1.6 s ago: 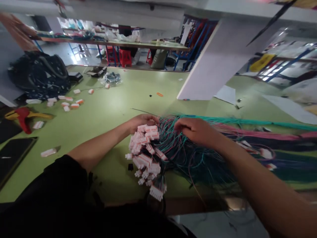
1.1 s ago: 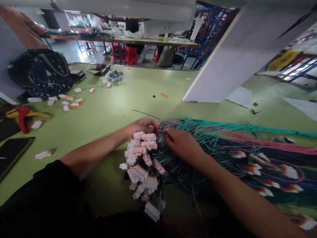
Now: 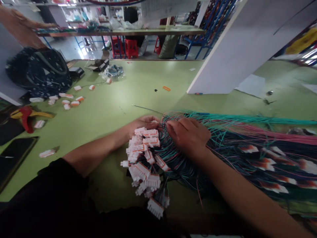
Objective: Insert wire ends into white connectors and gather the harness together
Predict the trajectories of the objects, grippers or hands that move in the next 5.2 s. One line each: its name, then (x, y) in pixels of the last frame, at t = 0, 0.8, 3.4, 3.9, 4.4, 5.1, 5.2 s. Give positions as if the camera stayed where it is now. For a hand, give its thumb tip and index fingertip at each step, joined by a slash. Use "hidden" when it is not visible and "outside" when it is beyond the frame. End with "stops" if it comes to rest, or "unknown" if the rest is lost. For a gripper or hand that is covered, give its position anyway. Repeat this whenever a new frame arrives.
multicolored wire harness with white connectors: (186, 156) (188, 156) (176, 144) (176, 144) (199, 149) (225, 165) (224, 168)

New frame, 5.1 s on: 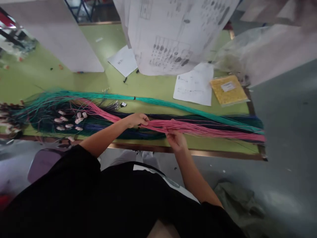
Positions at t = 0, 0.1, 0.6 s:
single pink wire: (166, 132) (164, 131) (157, 131)
right hand: (168, 130)/(172, 120) (167, 132)/(169, 123) (157, 134)/(156, 138)

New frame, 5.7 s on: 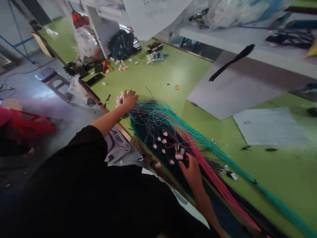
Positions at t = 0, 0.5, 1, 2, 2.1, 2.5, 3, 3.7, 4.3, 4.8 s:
multicolored wire harness with white connectors: (156, 129) (157, 128) (152, 123) (153, 119) (150, 118) (152, 119) (150, 119) (149, 116) (146, 124) (157, 126)
left hand: (136, 102)/(138, 102) (154, 109)/(154, 108) unknown
right hand: (181, 160)/(184, 154) (175, 153)/(178, 147) (173, 142)/(173, 142) (172, 120)/(169, 123) (156, 130)/(155, 125) (140, 138)/(138, 137) (140, 139)/(140, 140) (137, 132)/(137, 132) (122, 99)/(124, 97) (187, 123)/(186, 123)

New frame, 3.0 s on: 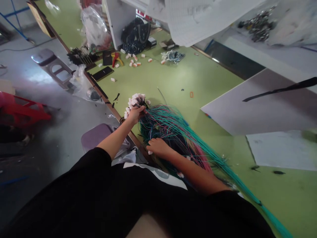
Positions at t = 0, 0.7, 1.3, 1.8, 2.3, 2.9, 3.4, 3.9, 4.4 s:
multicolored wire harness with white connectors: (163, 129) (164, 127) (160, 135) (168, 136) (169, 137) (168, 137) (166, 136) (166, 132) (167, 133)
left hand: (145, 105)/(144, 107) (145, 106)/(145, 108) (156, 124)/(159, 123) (154, 117)/(156, 113) (153, 117)/(155, 112) (153, 117)/(154, 111) (153, 116)/(153, 111) (175, 161)/(177, 157) (181, 160)/(185, 161)
right hand: (150, 149)/(150, 149) (150, 144)/(149, 143) (135, 104)/(137, 102) (204, 141)/(202, 139) (187, 163)/(188, 157) (180, 165)/(184, 161) (174, 173)/(174, 160) (188, 172)/(189, 157) (196, 164)/(193, 158)

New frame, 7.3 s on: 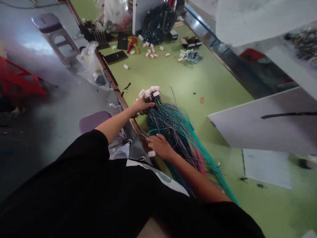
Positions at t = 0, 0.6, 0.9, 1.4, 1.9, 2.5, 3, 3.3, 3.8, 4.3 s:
left hand: (155, 104)/(151, 104) (150, 121)/(148, 120) (159, 115)/(156, 113) (159, 113)/(154, 112) (161, 112)/(154, 109) (163, 106)/(159, 108) (160, 110)/(157, 109) (157, 115)/(155, 113) (156, 111)/(156, 111) (154, 109)/(157, 110)
right hand: (151, 144)/(149, 145) (144, 101)/(143, 99) (149, 101)/(149, 97) (160, 101)/(158, 104) (172, 98)/(169, 98) (160, 107)/(159, 109) (163, 106)/(159, 107) (159, 108)/(156, 108) (162, 100)/(159, 102) (154, 105)/(156, 100)

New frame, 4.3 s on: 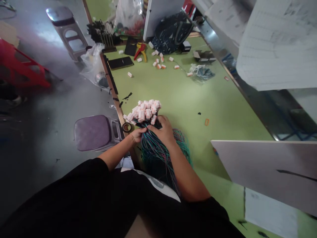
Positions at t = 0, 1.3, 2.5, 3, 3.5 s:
multicolored wire harness with white connectors: (158, 149) (159, 143) (159, 146) (162, 145) (162, 145)
left hand: (150, 128)/(153, 128) (127, 132)/(131, 132) (166, 137)/(164, 135) (171, 126)/(172, 112) (167, 121)/(169, 119)
right hand: (149, 125)/(152, 119) (166, 112)/(167, 114) (158, 114)/(158, 107) (168, 118)/(168, 112) (171, 118)/(172, 114)

